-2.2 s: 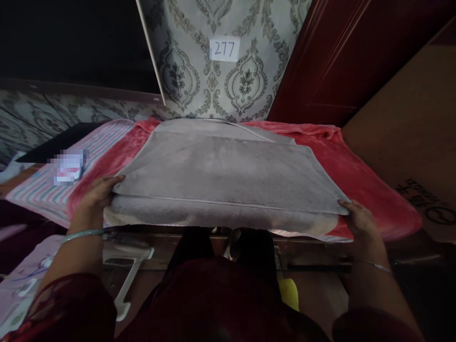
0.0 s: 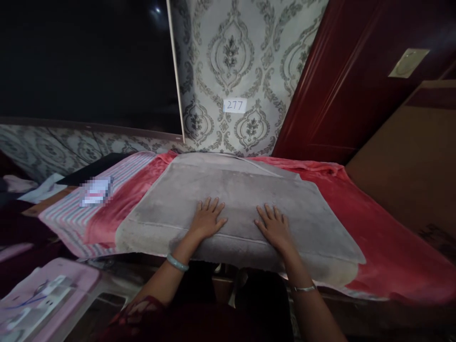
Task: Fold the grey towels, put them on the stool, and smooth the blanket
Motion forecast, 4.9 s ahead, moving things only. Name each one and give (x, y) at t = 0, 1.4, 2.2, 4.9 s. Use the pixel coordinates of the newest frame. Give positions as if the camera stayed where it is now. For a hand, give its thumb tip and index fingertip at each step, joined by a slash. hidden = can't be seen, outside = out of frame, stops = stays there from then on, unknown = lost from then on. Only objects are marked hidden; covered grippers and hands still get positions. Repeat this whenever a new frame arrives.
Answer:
left hand: (226, 220)/(224, 205) (176, 177)/(170, 174) (224, 191)/(225, 182) (204, 180)/(199, 173)
right hand: (256, 220)/(257, 208) (255, 221)/(256, 208) (251, 203)/(252, 194) (274, 192)/(273, 186)

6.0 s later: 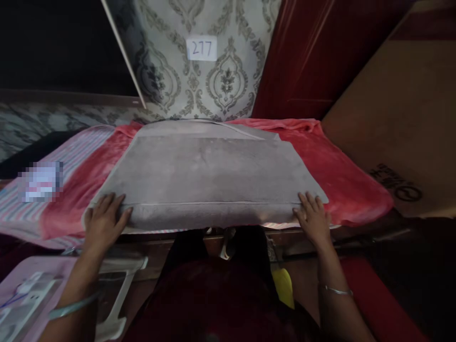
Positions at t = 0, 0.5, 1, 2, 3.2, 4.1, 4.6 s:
grey towel with white label: (212, 171) (212, 171) (212, 171) (212, 171) (212, 171) (205, 174) (203, 174)
right hand: (294, 206)/(295, 192) (296, 204)/(296, 192) (242, 181)/(233, 172) (225, 180)/(219, 169) (230, 181)/(223, 174) (215, 205)/(208, 198) (222, 204)/(207, 199)

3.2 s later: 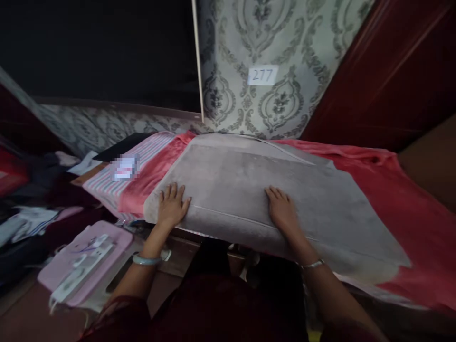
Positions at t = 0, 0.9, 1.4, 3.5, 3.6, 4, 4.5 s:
grey towel with white label: (258, 190) (255, 189) (254, 189) (261, 181) (258, 182) (246, 187) (228, 177)
left hand: (188, 198)/(183, 187) (163, 190)/(160, 190) (160, 188)/(160, 186) (160, 183)/(156, 182) unknown
right hand: (272, 200)/(265, 190) (252, 221)/(246, 211) (260, 222)/(246, 212) (340, 217)/(345, 206) (346, 228)/(348, 216) (311, 203)/(311, 193) (222, 163)/(226, 157)

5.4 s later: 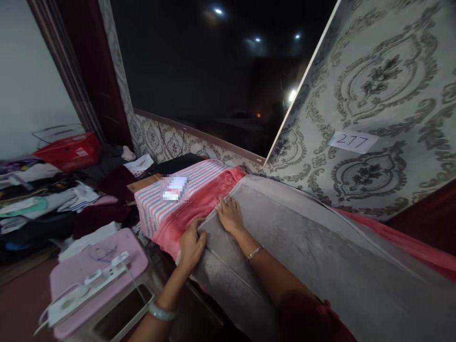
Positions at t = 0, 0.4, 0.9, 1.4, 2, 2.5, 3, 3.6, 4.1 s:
grey towel with white label: (310, 261) (312, 278) (328, 283) (326, 282) outside (412, 334) (416, 338) (421, 339) (428, 341)
left hand: (202, 233)/(204, 221) (201, 232)/(203, 219) (200, 232)/(203, 218) (208, 227)/(205, 216) (343, 261)/(357, 252) (359, 338)/(365, 328) outside outside (305, 267)/(304, 250)
right hand: (216, 207)/(220, 197) (219, 251)/(213, 230) (237, 309)/(232, 270) (298, 276)/(295, 254) (355, 265)/(338, 254) (345, 259)/(338, 256) (361, 272)/(358, 263) (370, 277)/(367, 268) (370, 278)/(367, 270)

